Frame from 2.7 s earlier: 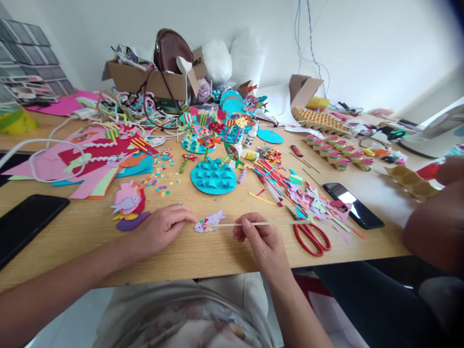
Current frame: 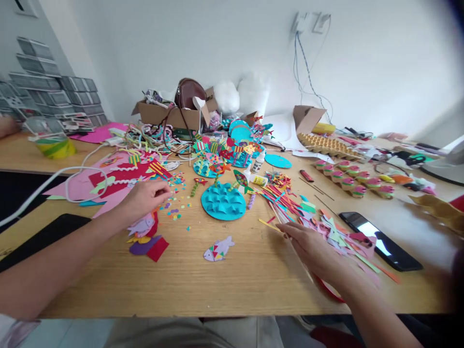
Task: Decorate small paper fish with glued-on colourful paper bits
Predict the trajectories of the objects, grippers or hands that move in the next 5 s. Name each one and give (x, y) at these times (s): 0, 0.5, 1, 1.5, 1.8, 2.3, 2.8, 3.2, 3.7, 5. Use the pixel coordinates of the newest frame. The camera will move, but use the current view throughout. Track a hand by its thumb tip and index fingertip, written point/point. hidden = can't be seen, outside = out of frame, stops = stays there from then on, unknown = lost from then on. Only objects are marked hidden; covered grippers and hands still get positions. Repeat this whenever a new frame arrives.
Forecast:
long wooden skewer: (292, 246) (276, 228) (269, 219) stops
tiny green paper bit: hidden hidden hidden hidden hidden hidden hidden (181, 181) (188, 185) (200, 197)
left hand: (172, 194)/(168, 199) (169, 182)/(172, 184) (179, 185)/(182, 187) (180, 182)/(180, 179) (175, 180)/(175, 176) (176, 181)/(176, 177) (174, 178)/(173, 178) (179, 182)/(179, 181) (183, 188)/(185, 186) (177, 187)/(180, 184)
right hand: (292, 234)/(272, 227) (283, 234)/(272, 238) (275, 238)/(261, 238) (266, 250)/(251, 253) (259, 247)/(240, 246) (254, 243)/(238, 242) (255, 240)/(242, 236) (229, 218)/(221, 222) (191, 190)/(190, 190) (202, 197)/(201, 198)

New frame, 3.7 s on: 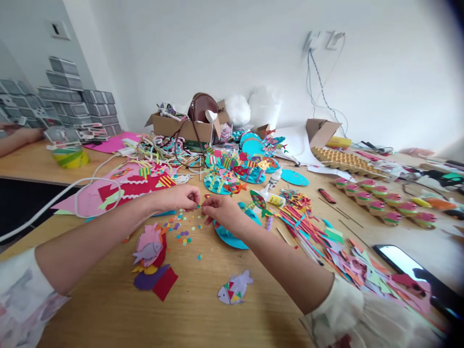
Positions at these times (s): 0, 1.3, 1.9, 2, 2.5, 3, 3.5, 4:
tiny green paper bit: (200, 205) (213, 220) (222, 234) (223, 236) (232, 249) (232, 252) (261, 262) hidden
tiny green paper bit: hidden hidden hidden hidden hidden hidden (195, 209) (217, 244)
left hand: (195, 209)/(197, 206) (187, 205)/(190, 202) (180, 200)/(186, 200) (181, 199)/(185, 200) (179, 199)/(183, 198) (181, 196)/(181, 193) (194, 214)/(194, 207) (219, 247)/(218, 239)
right hand: (203, 210)/(203, 211) (215, 220)/(214, 222) (230, 243)/(225, 249) (233, 245)/(227, 251) (239, 252)/(232, 258) (240, 254)/(233, 262) (269, 262)/(262, 269) (279, 264)/(272, 269)

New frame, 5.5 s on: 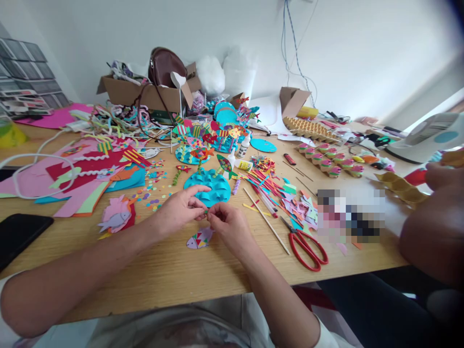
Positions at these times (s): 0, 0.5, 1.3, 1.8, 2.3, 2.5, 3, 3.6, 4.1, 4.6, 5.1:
long wooden skewer: (265, 218) (265, 218) (265, 218) (265, 218) (265, 218) (265, 218) (265, 218) (265, 218) (265, 218) (265, 218) (286, 229)
tiny green paper bit: (207, 212) (210, 230) (204, 233) (208, 234) (202, 237) (200, 236) (201, 236) (204, 238) (206, 239) stops
left hand: (208, 212)/(212, 194) (187, 233)/(194, 239) (198, 232)/(201, 237) (193, 233)/(196, 238) (190, 236)/(195, 243) (189, 237)/(197, 243) (191, 238)/(202, 241) (194, 239)/(204, 238) (194, 236)/(205, 239) (188, 236)/(203, 240) (189, 235)/(203, 240)
right hand: (208, 216)/(207, 219) (216, 234)/(213, 237) (207, 236)/(205, 240) (212, 236)/(207, 240) (207, 238)/(201, 242) (207, 239)/(201, 243) (207, 237)/(202, 241) (209, 237)/(202, 241) (214, 237)/(205, 239) (270, 219)/(269, 223) (283, 225)/(277, 221)

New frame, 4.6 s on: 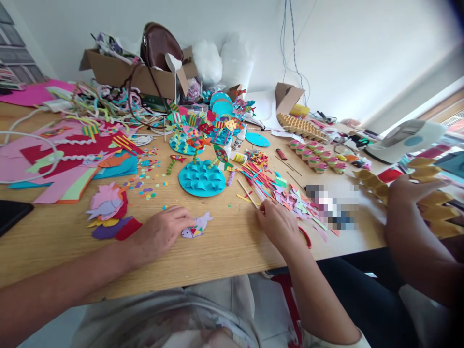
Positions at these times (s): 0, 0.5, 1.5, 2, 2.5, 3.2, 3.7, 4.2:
long wooden skewer: (257, 208) (278, 217) (251, 255) (249, 257) (252, 259) (251, 258) (250, 257) (255, 258)
right hand: (262, 209)/(261, 213) (275, 213)/(269, 210) (237, 250)/(230, 255) (234, 251)/(228, 256) (236, 251)/(230, 255) stops

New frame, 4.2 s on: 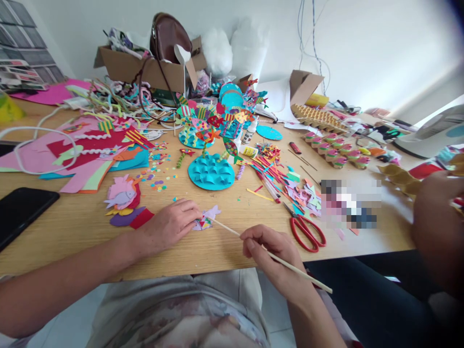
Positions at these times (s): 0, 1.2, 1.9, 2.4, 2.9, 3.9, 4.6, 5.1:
long wooden skewer: (265, 251) (267, 247) (266, 247) (264, 247) (266, 248) (275, 232) (277, 215) (277, 214)
left hand: (196, 221)/(203, 222) (195, 220)/(203, 222) (195, 220)/(204, 222) (195, 220)/(204, 222) (195, 220)/(204, 221) (198, 215)/(204, 218) (235, 197)/(237, 200) (237, 196)/(237, 202)
right hand: (247, 242)/(241, 246) (251, 237)/(244, 244) (249, 237)/(243, 244) (248, 238)/(243, 244) (250, 239)/(244, 246) (278, 231)/(264, 218) (275, 214)/(276, 207) (274, 214)/(275, 208)

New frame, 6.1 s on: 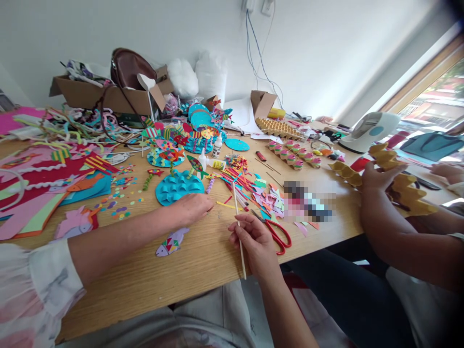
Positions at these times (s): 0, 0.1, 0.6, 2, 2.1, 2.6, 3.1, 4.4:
long wooden skewer: (239, 226) (238, 226) (239, 224) (192, 220) (191, 221) (193, 220) (224, 223) (225, 264)
tiny green paper bit: hidden hidden hidden (179, 228) (179, 229) (175, 232) (173, 235) (174, 238)
left hand: (205, 210)/(206, 216) (205, 211)/(206, 216) (204, 210)/(206, 214) (176, 230)/(176, 234) (174, 231)/(173, 237) (172, 234)/(170, 243) (171, 236)/(167, 245) (171, 239)/(168, 244)
right hand: (236, 225)/(236, 219) (236, 225)/(236, 218) (237, 224)/(241, 212) (183, 232)/(184, 238) (181, 233)/(182, 239) (184, 227)/(183, 236) (220, 228)/(214, 223) (204, 257)/(198, 266)

